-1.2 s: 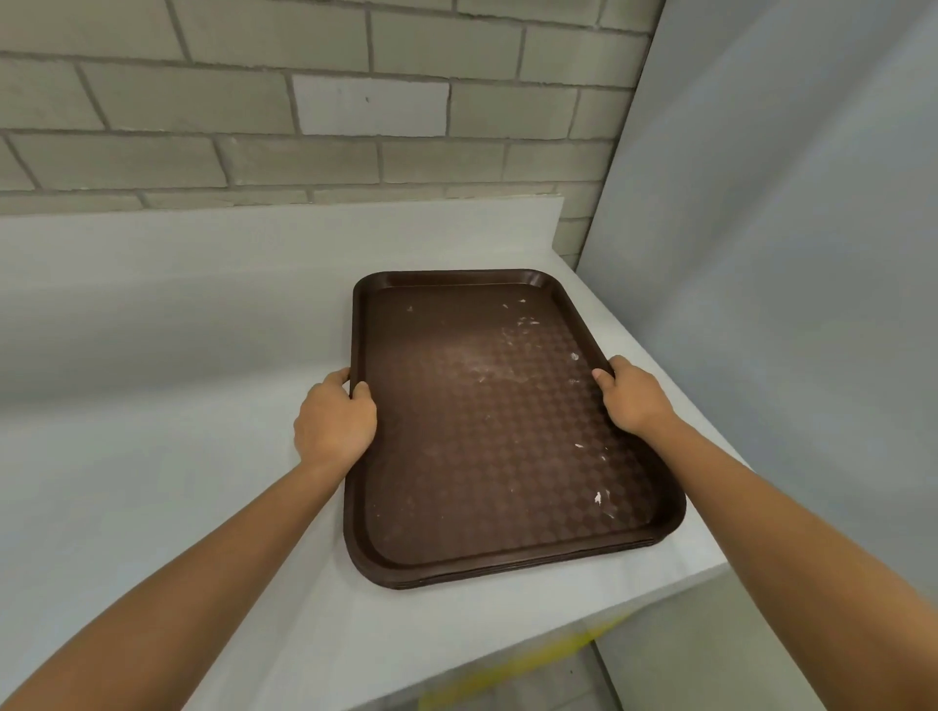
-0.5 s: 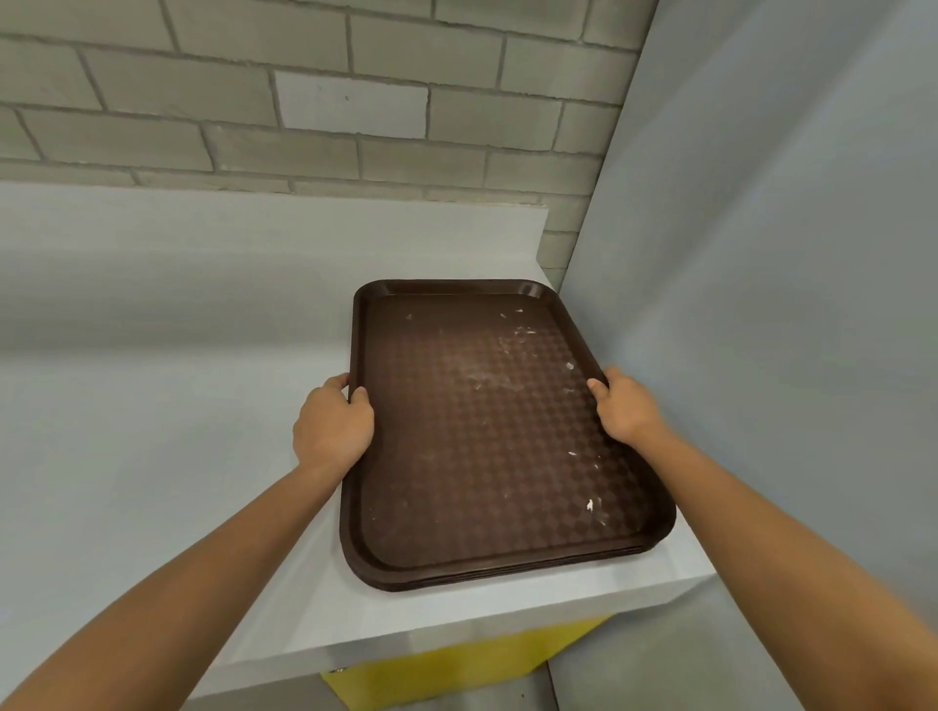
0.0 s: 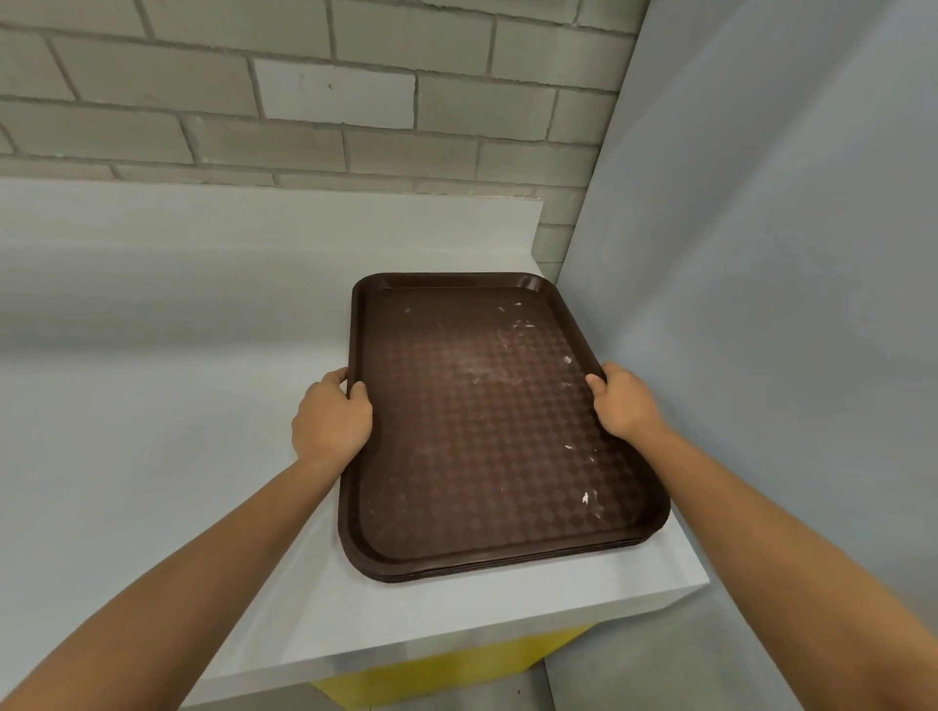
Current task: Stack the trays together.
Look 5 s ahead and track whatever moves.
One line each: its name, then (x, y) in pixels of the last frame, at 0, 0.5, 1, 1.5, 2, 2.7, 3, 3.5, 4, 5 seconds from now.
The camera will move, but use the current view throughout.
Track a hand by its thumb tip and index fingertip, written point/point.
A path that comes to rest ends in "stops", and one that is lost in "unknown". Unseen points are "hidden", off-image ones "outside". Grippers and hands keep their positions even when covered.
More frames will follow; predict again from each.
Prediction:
stack of brown plastic trays: (481, 408) (483, 403) (481, 370) (480, 356) stops
left hand: (357, 379)/(343, 367) (362, 400)/(350, 376) (365, 367)/(358, 346) (369, 351)/(361, 331) stops
right hand: (591, 375)/(596, 382) (594, 377)/(607, 382) (581, 346)/(594, 352) (577, 333)/(591, 340) (583, 341)/(595, 349) (586, 348)/(597, 347) (585, 351)/(593, 349) (580, 351)/(589, 348) (584, 351)/(591, 343) (592, 371)/(593, 343)

